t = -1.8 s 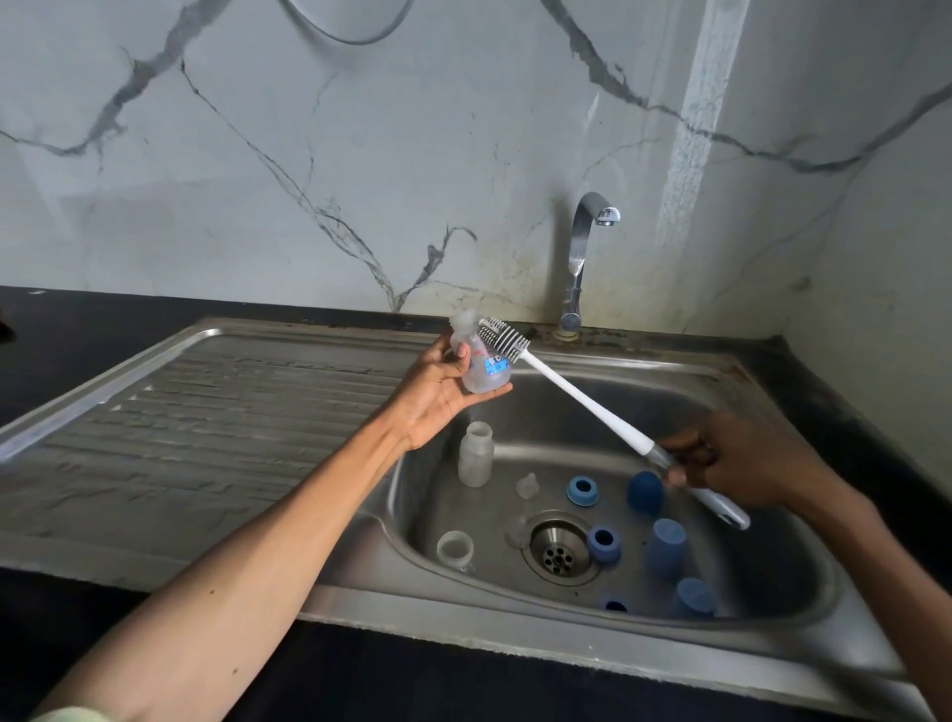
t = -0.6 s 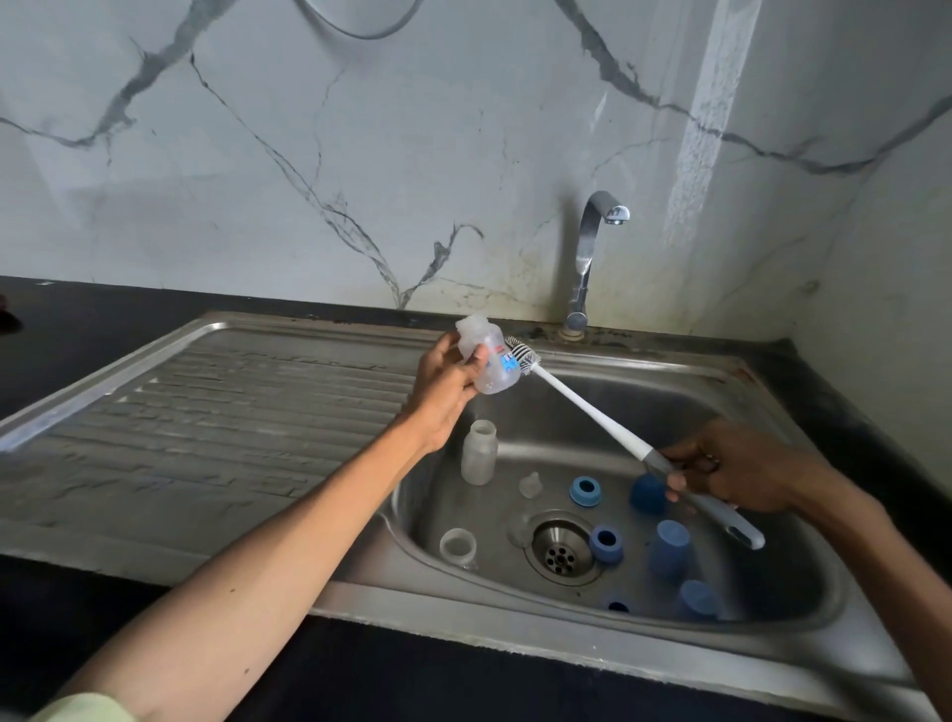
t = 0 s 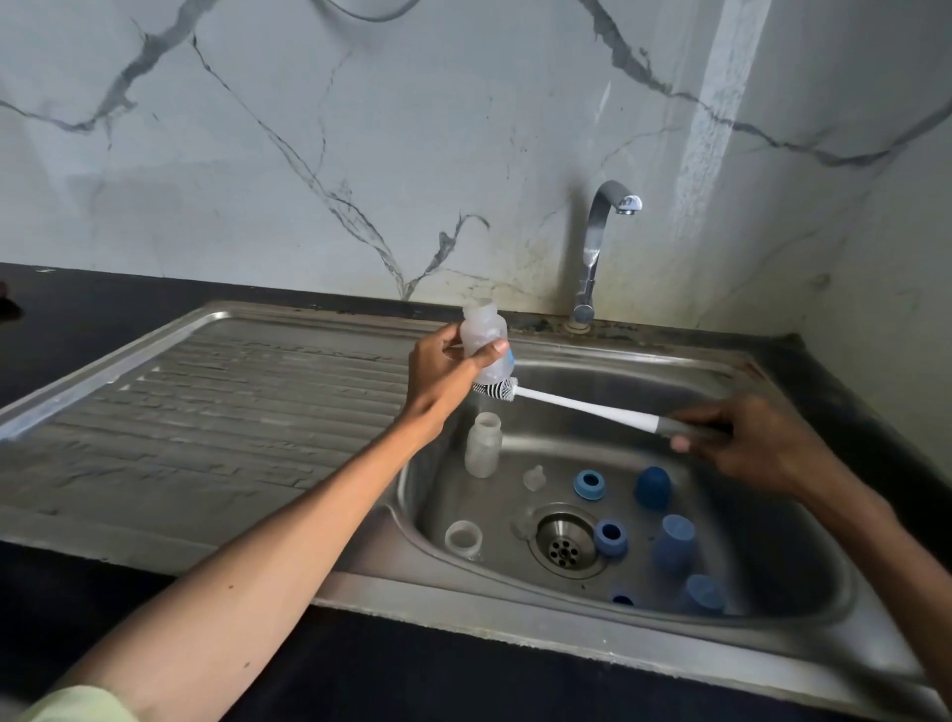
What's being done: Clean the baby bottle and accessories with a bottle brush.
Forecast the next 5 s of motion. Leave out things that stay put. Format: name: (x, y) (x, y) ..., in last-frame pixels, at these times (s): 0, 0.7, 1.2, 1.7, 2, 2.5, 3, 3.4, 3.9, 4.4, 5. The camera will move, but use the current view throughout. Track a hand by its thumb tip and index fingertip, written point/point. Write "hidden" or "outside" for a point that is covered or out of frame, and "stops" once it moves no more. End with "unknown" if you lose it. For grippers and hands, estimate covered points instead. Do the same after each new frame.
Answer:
white and grey bottle brush: (625, 417) (634, 413) (640, 388) (624, 382) (633, 380) (636, 379) (625, 379) (617, 392) (633, 392) (665, 398) (659, 413)
clear baby bottle with blue print: (486, 342) (488, 353) (491, 366) (496, 357) (495, 353) (487, 347) (492, 344) (490, 344) (477, 344) (492, 362) (491, 455)
left hand: (504, 345)/(488, 338) (509, 356)/(479, 332) (501, 394)/(487, 374) (508, 387)/(494, 359) (509, 381)/(493, 353) (506, 368)/(493, 347) (507, 355)/(500, 346) (497, 349)/(500, 344) (491, 343)/(481, 341) (508, 367)/(501, 370) (502, 472)/(489, 423)
right hand: (680, 444)/(663, 416) (688, 439)/(676, 415) (692, 424)/(682, 397) (672, 423)/(667, 391) (681, 419)/(674, 387) (677, 418)/(669, 395) (662, 419)/(653, 402) (655, 433)/(646, 408) (672, 429)/(663, 415) (706, 431)/(699, 432) (703, 442)/(695, 437)

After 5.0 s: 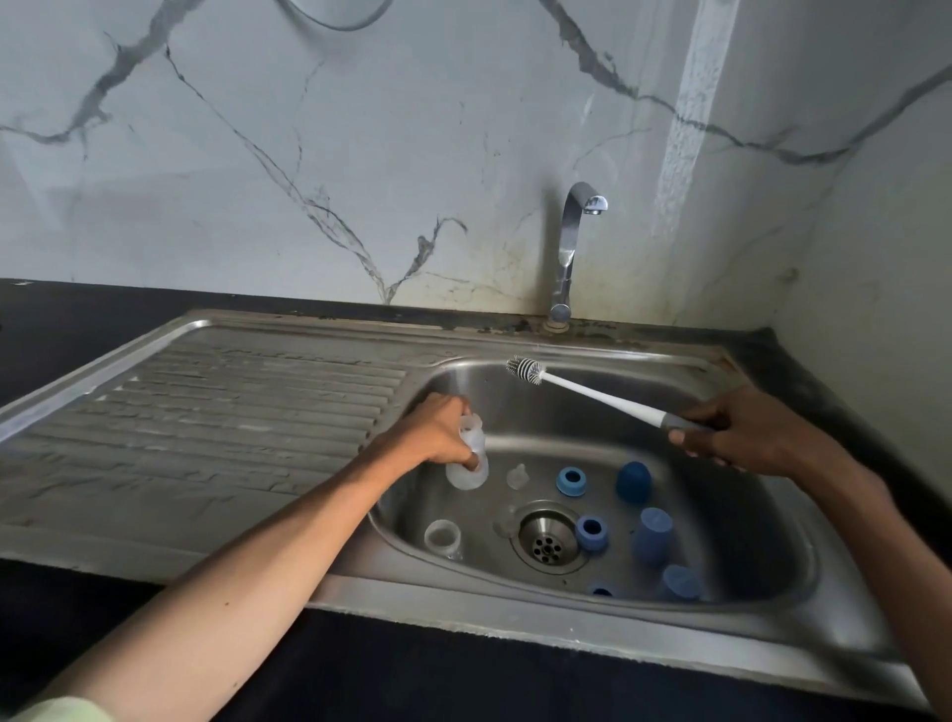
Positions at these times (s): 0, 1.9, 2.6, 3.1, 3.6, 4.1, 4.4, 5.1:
white and grey bottle brush: (631, 408) (636, 419) (634, 412) (634, 419) (620, 414) (624, 421) (633, 401) (611, 410)
clear baby bottle with blue print: (467, 454) (451, 495) stops
clear silicone bottle nipple: (506, 520) hidden (473, 389) (480, 396) (467, 392) (472, 386) (477, 374) (463, 354)
left hand: (481, 471)/(468, 423) (517, 487)/(532, 487) (460, 395)/(459, 389) (475, 397)/(477, 386) (466, 399)/(466, 386) (470, 393)/(469, 381) (477, 384)/(476, 374) (467, 365)/(461, 361)
right hand: (673, 435)/(666, 430) (672, 438)/(674, 437) (685, 433)/(683, 446) (691, 443)/(676, 413) (675, 435)/(658, 421) (682, 430)/(667, 448) (683, 430)/(673, 402) (661, 432)/(644, 445)

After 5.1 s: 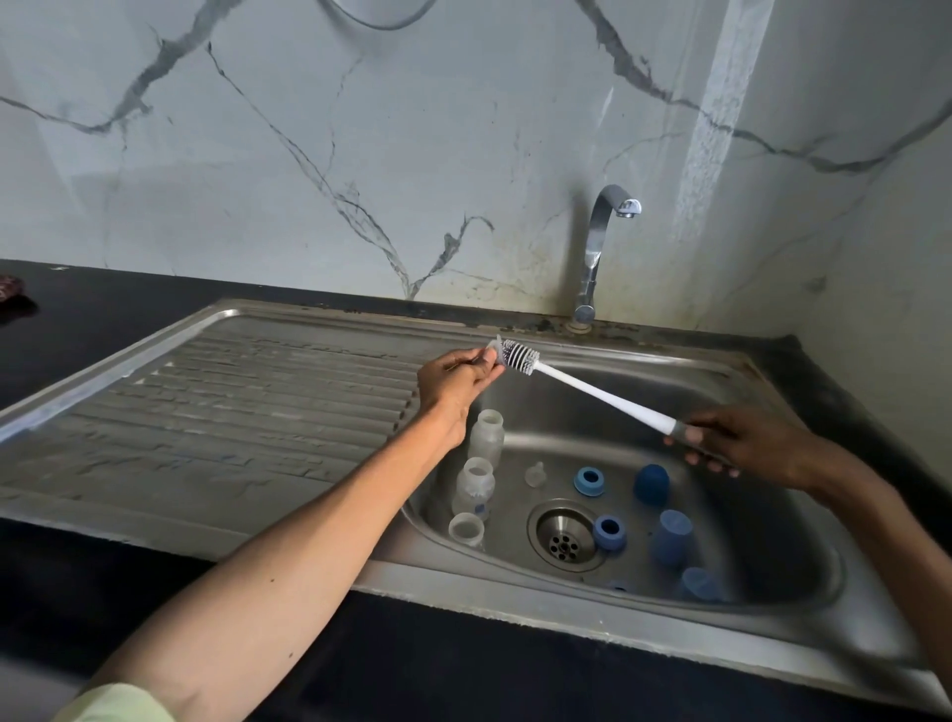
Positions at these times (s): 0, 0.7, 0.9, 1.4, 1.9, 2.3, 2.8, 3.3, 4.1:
left hand: (494, 362)/(489, 358) (506, 372)/(506, 360) (496, 374)/(499, 361) (507, 367)/(508, 356) (504, 367)/(497, 356) (494, 365)/(496, 357) (500, 359)/(513, 357) (478, 350)/(483, 348) (500, 370)/(510, 362)
right hand: (687, 435)/(670, 447) (672, 438)/(666, 407) (666, 444)/(659, 409) (671, 449)/(662, 420) (666, 444)/(660, 417) (664, 441)/(654, 416) (661, 442)/(653, 414) (665, 452)/(656, 416) (661, 442)/(655, 413)

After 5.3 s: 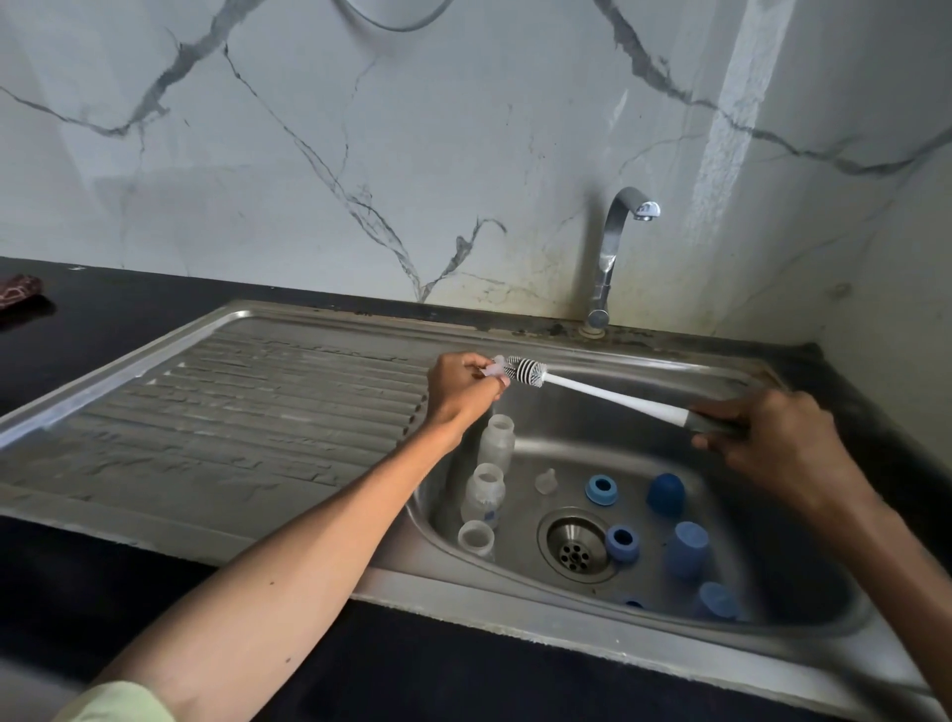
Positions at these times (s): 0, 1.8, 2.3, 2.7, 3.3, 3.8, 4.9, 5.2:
white and grey bottle brush: (650, 406) (688, 402) (688, 400) (705, 401) (660, 404) (658, 417) (663, 416) (654, 414)
clear silicone bottle nipple: (495, 368) hidden hidden (534, 529) stops
blue screw collar ring: (622, 543) (622, 543) (627, 546) (601, 433) (507, 384) (506, 379) (507, 377) (539, 385)
left hand: (505, 383)/(503, 371) (555, 536)/(560, 509) (607, 545)/(634, 526) (600, 440)/(595, 420) (503, 387)/(513, 381) (502, 384)/(506, 371) (509, 384)/(507, 371) (551, 395)/(526, 364)
right hand: (703, 444)/(704, 410) (732, 435)/(736, 405) (733, 431)/(736, 398) (749, 423)/(741, 415) (722, 422)/(708, 398) (720, 439)/(692, 419) (718, 444)/(696, 427) (702, 442)/(683, 428)

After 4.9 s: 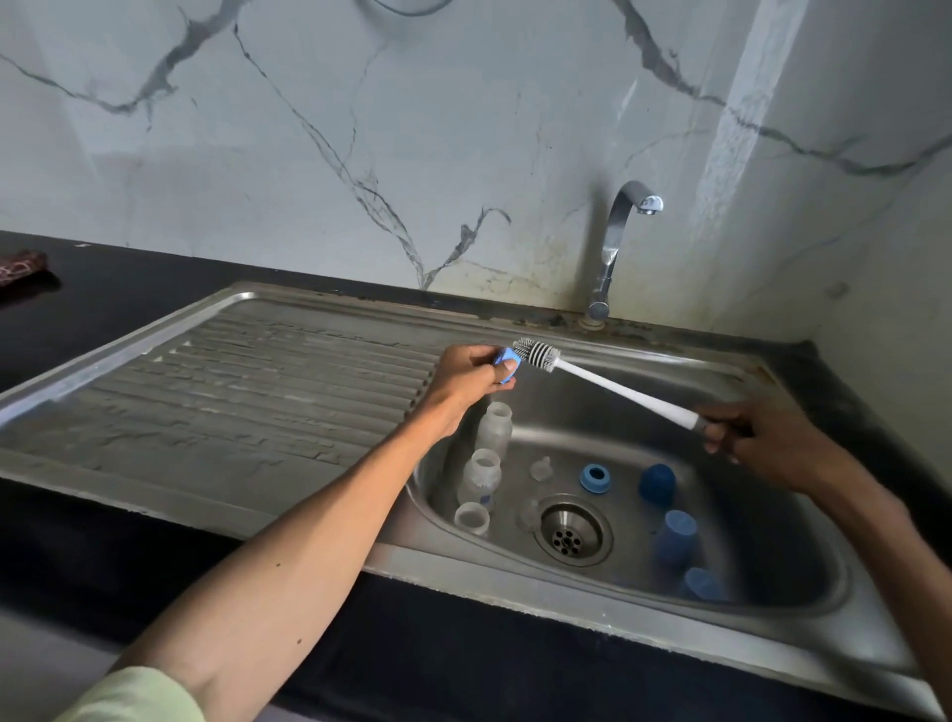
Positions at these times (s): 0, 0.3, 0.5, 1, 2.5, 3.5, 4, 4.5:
white and grey bottle brush: (657, 406) (649, 404) (665, 399) (659, 395) (642, 385) (658, 389) (674, 394) (681, 397)
blue screw collar ring: (507, 365) (538, 373) (510, 360) (526, 362) (508, 352) (536, 356) (521, 350) (530, 352)
left hand: (509, 372)/(508, 359) (549, 383)/(526, 353) (516, 364)/(490, 335) (534, 374)/(521, 352) (504, 341)/(507, 342) (535, 366)/(536, 348) (522, 361)/(516, 342) (527, 359)/(531, 350)
right hand: (710, 435)/(689, 418) (694, 433)/(677, 419) (717, 429)/(700, 423) (707, 428)/(695, 409) (692, 428)/(684, 398) (708, 426)/(694, 395) (724, 430)/(711, 395) (729, 435)/(718, 397)

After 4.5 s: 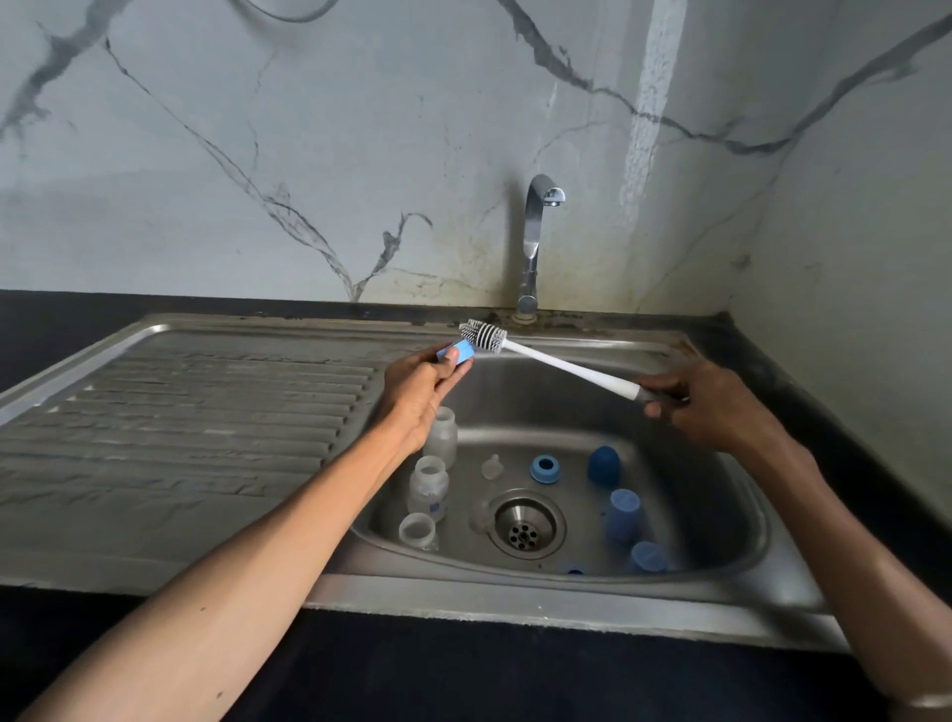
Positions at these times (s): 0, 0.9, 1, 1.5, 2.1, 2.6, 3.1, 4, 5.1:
white and grey bottle brush: (604, 380) (609, 395) (608, 398) (604, 399) (609, 397) (620, 388) (583, 400) (560, 388) (585, 385)
blue screw collar ring: (455, 353) (561, 503) (564, 508) (565, 517) stops
light blue bottle cap: (622, 515) (622, 515) (622, 515) (622, 515) (624, 511) (591, 434) (408, 364) (439, 359) (441, 357)
left hand: (456, 361)/(458, 351) (559, 529)/(568, 497) (559, 527)/(569, 501) (562, 540)/(573, 503) (602, 509)/(633, 485) (587, 438)/(577, 416) (397, 360)/(402, 362) (427, 347)/(431, 351) (430, 355)/(435, 350)
right hand: (651, 411)/(638, 375) (649, 417)/(638, 392) (649, 418)/(638, 392) (645, 416)/(632, 393) (649, 415)/(637, 394) (660, 408)/(650, 385) (632, 417)/(617, 393) (598, 403)/(590, 385) (624, 399)/(617, 386)

